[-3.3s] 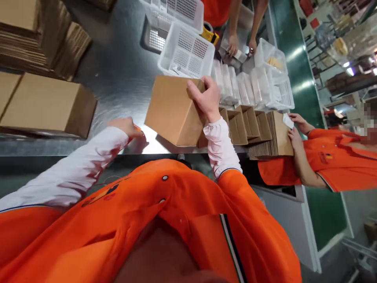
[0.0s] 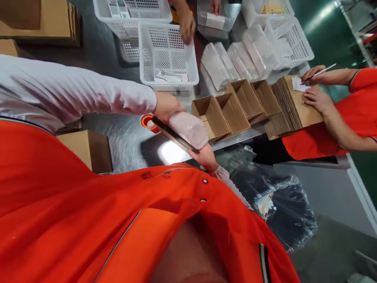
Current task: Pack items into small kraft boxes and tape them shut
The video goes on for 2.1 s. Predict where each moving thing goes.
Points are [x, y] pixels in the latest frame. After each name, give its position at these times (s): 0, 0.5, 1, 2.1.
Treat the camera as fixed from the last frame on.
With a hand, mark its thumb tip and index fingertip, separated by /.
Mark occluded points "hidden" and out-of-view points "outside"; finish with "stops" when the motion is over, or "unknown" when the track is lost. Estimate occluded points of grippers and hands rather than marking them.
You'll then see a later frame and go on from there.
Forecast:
small kraft box: [174, 137] [176, 125] [178, 132] [168, 121]
bubble-wrapped clear case: [188, 130] [183, 130] [178, 131] [175, 123]
bubble-wrapped clear case: [214, 67] [214, 67] [214, 67] [241, 24]
right hand: [187, 151]/[191, 145] [194, 150]/[195, 151] [208, 139]/[210, 138] [214, 134]/[215, 147]

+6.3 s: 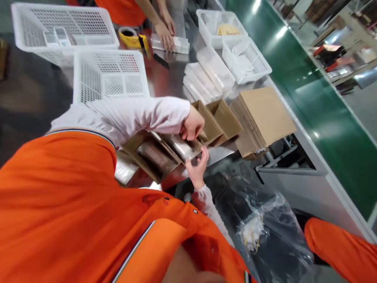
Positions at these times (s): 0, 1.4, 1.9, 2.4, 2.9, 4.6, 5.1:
small kraft box: [183, 148] [176, 141] stops
small kraft box: [207, 123] [200, 125] [197, 126] [196, 121] [194, 123] [196, 127] [196, 127]
small kraft box: [225, 120] [225, 120] [225, 120] [225, 120] [225, 120] [225, 129] [230, 124]
bubble-wrapped clear case: [216, 69] [239, 48] [208, 126] [201, 127] [194, 128] stops
left hand: [201, 119]/[200, 118] [211, 83]/[221, 68] [195, 116]/[203, 115] unknown
right hand: [188, 160]/[201, 147] [205, 140]/[202, 148] [205, 140]/[203, 144] [202, 140]/[201, 147] [200, 141]/[201, 148] [220, 136]/[233, 132] [220, 136]/[231, 133]

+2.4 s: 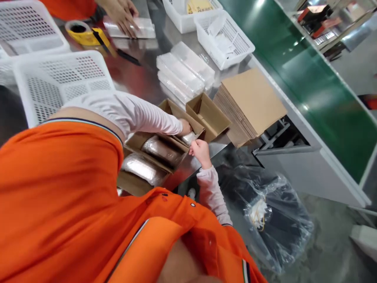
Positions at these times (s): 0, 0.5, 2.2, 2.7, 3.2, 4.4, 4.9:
small kraft box: hidden hidden hidden hidden hidden [17, 278] outside
small kraft box: [208, 116] [208, 116] [213, 125] [216, 119] [210, 119] [190, 134] [190, 134]
bubble-wrapped clear case: hidden hidden hidden hidden hidden [48, 253] [20, 258]
bubble-wrapped clear case: [180, 75] [188, 73] hidden hidden [206, 118] hidden hidden
right hand: [191, 141]/[191, 148] [188, 143]/[190, 150] [209, 132]/[223, 125] [209, 133]/[220, 127] [211, 130]/[220, 124] [102, 241]/[112, 233] [77, 248]/[84, 246]

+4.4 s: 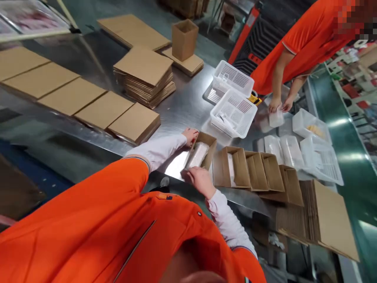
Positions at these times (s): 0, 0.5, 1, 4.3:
small kraft box: [199, 154] [195, 150] [195, 152] [186, 153]
orange tape dispenser: hidden [167, 138] hidden [179, 157]
right hand: [189, 174]/[188, 175] [179, 162]/[179, 165] [191, 150]/[199, 145] [190, 133]/[192, 143]

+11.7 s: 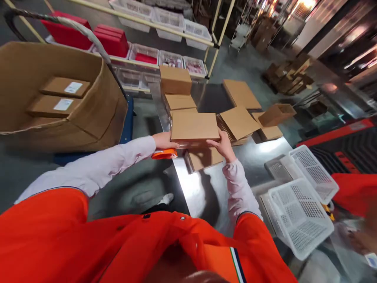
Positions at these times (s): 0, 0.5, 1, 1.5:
small kraft box: [194, 128] [182, 92] stops
small kraft box: hidden hidden [266, 266] [235, 226]
orange tape dispenser: hidden hidden [192, 188] [201, 214]
right hand: [209, 145]/[218, 131] [211, 125]/[216, 119] [246, 235]/[246, 241] [245, 224]/[268, 248]

